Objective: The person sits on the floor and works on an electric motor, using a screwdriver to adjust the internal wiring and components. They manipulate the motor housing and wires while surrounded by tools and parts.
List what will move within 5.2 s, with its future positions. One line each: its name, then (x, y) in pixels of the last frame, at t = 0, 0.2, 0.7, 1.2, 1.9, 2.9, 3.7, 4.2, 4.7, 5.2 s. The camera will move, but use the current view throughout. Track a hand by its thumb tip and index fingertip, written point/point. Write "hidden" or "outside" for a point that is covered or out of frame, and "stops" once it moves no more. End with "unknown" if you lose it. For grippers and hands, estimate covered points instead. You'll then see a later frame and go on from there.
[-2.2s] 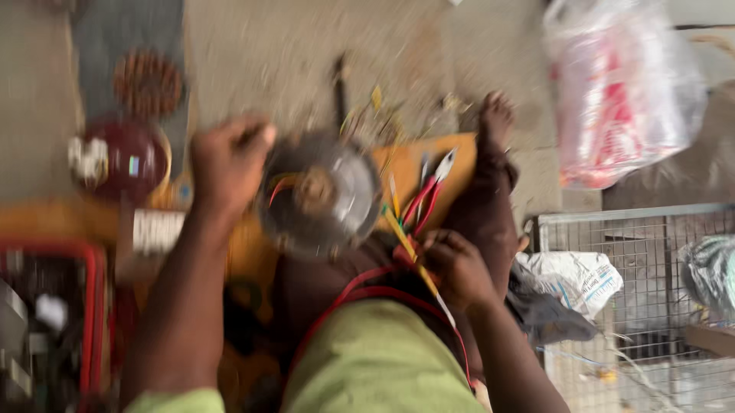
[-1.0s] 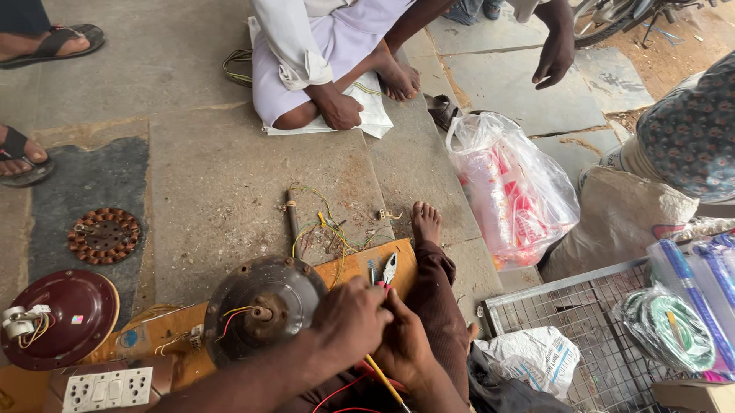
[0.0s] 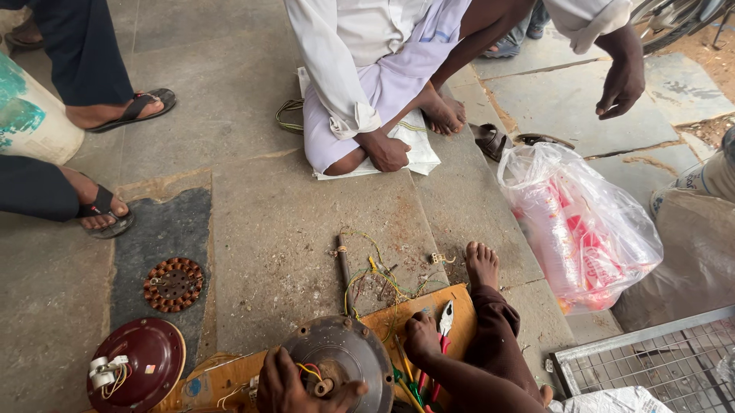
grey motor housing with copper stator and shaft: (333, 373) (332, 376) (331, 379) outside outside (332, 352) (330, 349) (316, 361) (317, 310) (317, 310)
cream-rimmed motor cover with bearing: hidden hidden (383, 377) outside outside (354, 376) (347, 365) (337, 391) (340, 390) (347, 411)
large dark plastic spool: hidden hidden hidden (322, 348) (392, 201) (408, 234) stops
left hand: (356, 380)/(278, 345) (360, 370)/(280, 352) (327, 344)/(302, 337) outside outside (333, 335)/(331, 358) (302, 384)/(319, 374) (287, 402)/(296, 396) (293, 394)/(300, 389) outside
right hand: (411, 337)/(407, 332) (401, 339)/(407, 333) (394, 356)/(382, 357) (364, 354)/(359, 347) (425, 233)/(421, 228) (367, 333)/(381, 325) (375, 320)/(360, 337) (360, 348)/(347, 346) (360, 338)/(339, 366) outside/(376, 376)

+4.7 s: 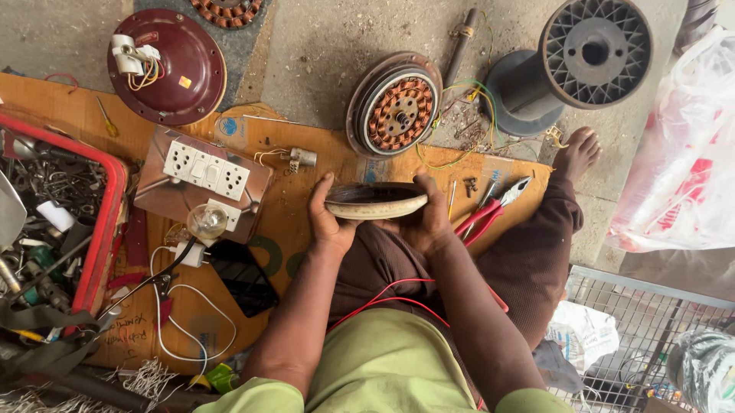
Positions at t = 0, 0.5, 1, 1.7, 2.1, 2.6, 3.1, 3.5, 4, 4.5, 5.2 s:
grey motor housing with copper stator and shaft: (394, 106) (394, 106) (394, 106) (394, 106) (394, 106) (394, 106) (394, 106) (394, 106) (415, 134) (443, 141) (444, 139)
cream-rimmed motor cover with bearing: (376, 202) (382, 229) (400, 248) (382, 267) (368, 259) (267, 153) (279, 94) (289, 100) (295, 106) stops
long yellow screwdriver with green handle: (453, 269) (453, 269) (453, 269) (453, 269) (453, 269) (453, 269) (453, 269) (453, 269) (448, 262) (435, 246) (435, 246)
left hand: (326, 181)/(332, 178) (347, 246)/(347, 230) (351, 261)/(365, 226) (346, 284)/(360, 240) (331, 272)/(342, 229) (244, 179)/(226, 157) (260, 114)/(242, 110) (272, 109)/(246, 95) (420, 133)/(402, 116) (446, 156)/(439, 130) (435, 158)/(434, 129)
right hand: (421, 167)/(379, 177) (426, 261)/(423, 213) (454, 272)/(456, 250) (384, 312)/(386, 256) (372, 322)/(371, 246) (493, 268)/(496, 273) (508, 290)/(507, 289) (474, 272)/(475, 270) (431, 268)/(436, 248) (425, 233)/(422, 237) (435, 215)/(437, 208)

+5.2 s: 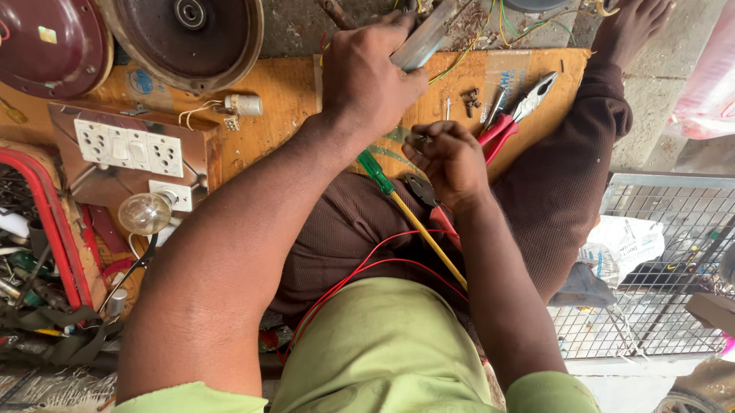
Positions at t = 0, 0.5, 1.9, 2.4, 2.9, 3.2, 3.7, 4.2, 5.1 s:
grey motor housing with copper stator and shaft: (419, 40) (415, 42) (409, 38) (393, 25) (356, 129) (342, 128) (343, 92) (362, 65) (361, 78)
left hand: (417, 65)/(412, 13) (412, 70)/(406, 15) (443, 60)/(410, 48) (423, 46)/(403, 33) (350, 193)/(358, 135) (346, 178)/(312, 108) (322, 118)/(319, 64) (306, 22)/(315, 81) (298, 26)/(327, 67)
right hand: (432, 142)/(434, 132) (386, 104)/(398, 91) (399, 100)/(398, 98) (448, 148)/(449, 122) (389, 175)/(384, 123) (379, 179)/(381, 135) (394, 140)/(415, 79) (429, 58)/(433, 30) (438, 67)/(433, 39)

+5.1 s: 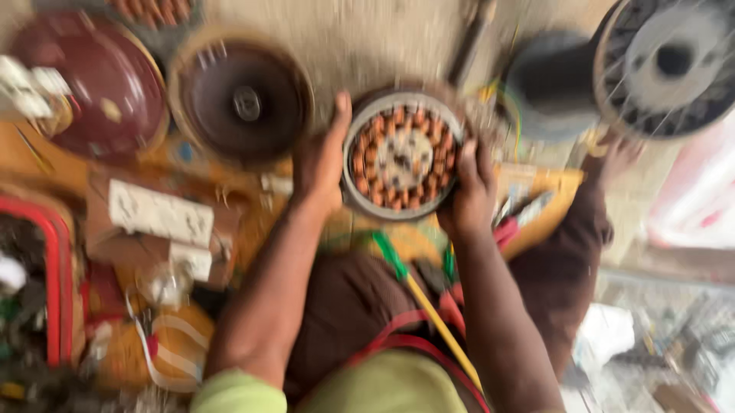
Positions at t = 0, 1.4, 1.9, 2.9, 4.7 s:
grey motor housing with copper stator and shaft: (404, 153) (406, 150) (401, 141) (395, 157) (222, 331)
large dark plastic spool: (614, 75) (614, 75) (614, 75) (614, 75) (380, 152)
left hand: (341, 90)/(357, 124) (340, 100)/(350, 120) (339, 92)/(342, 125) (369, 125)/(359, 128) (219, 259)/(257, 216)
right hand: (469, 146)/(462, 117) (473, 144)/(466, 113) (465, 127)/(483, 108) (412, 180)/(446, 118) (448, 210)/(449, 208)

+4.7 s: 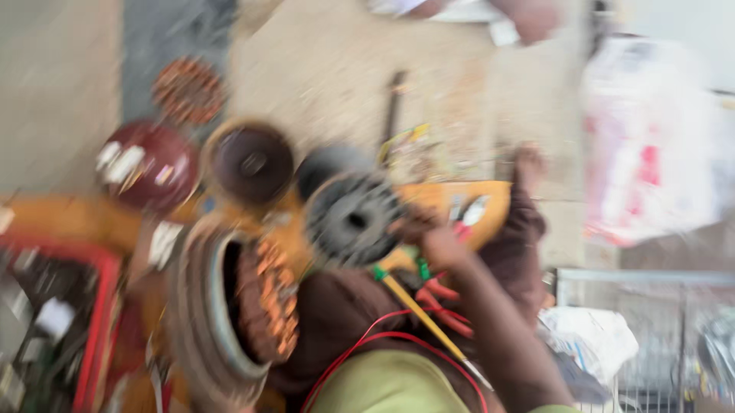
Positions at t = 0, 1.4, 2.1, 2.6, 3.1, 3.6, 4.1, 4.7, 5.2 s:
grey motor housing with copper stator and shaft: (230, 310) (352, 194) (350, 207) (342, 203) (341, 206) (339, 204) (343, 205) (344, 208) (344, 222)
left hand: (230, 242)/(255, 228) (365, 189)/(326, 149) (336, 205)/(334, 191) (344, 223)/(338, 209) (328, 228)/(334, 219) (336, 218)/(331, 210) (328, 217)/(316, 211) (328, 215)/(321, 212) (369, 219)/(377, 212)
right hand: (402, 231)/(403, 231) (411, 208)/(404, 191) (405, 204)/(397, 183) (371, 238)/(370, 229) (369, 236)/(369, 227) (369, 218)/(364, 216) (352, 211)/(352, 213) (394, 228)/(398, 232) (420, 197)/(414, 202)

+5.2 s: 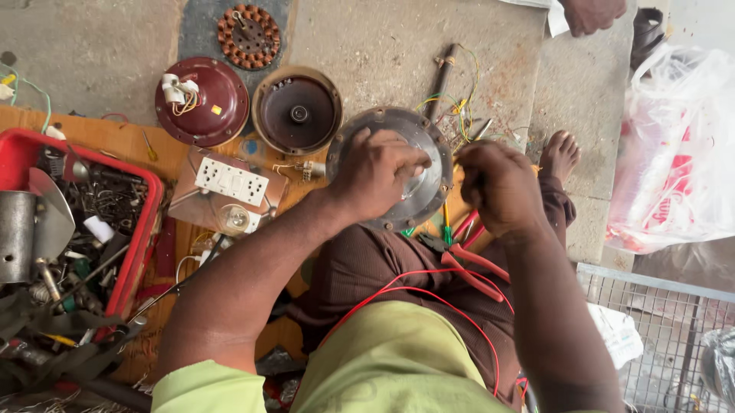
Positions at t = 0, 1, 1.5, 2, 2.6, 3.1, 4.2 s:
left hand: (414, 167)/(422, 162) (408, 172)/(408, 153) (392, 173)/(398, 155) (396, 177)/(398, 159) (399, 182)/(387, 156) (379, 175)/(375, 164) (374, 182)/(360, 179)
right hand: (464, 148)/(458, 154) (416, 154)/(432, 167) (405, 191)/(403, 174) (406, 188)/(404, 176) (411, 170)/(412, 161) (422, 171)/(438, 146) (420, 183)/(421, 179)

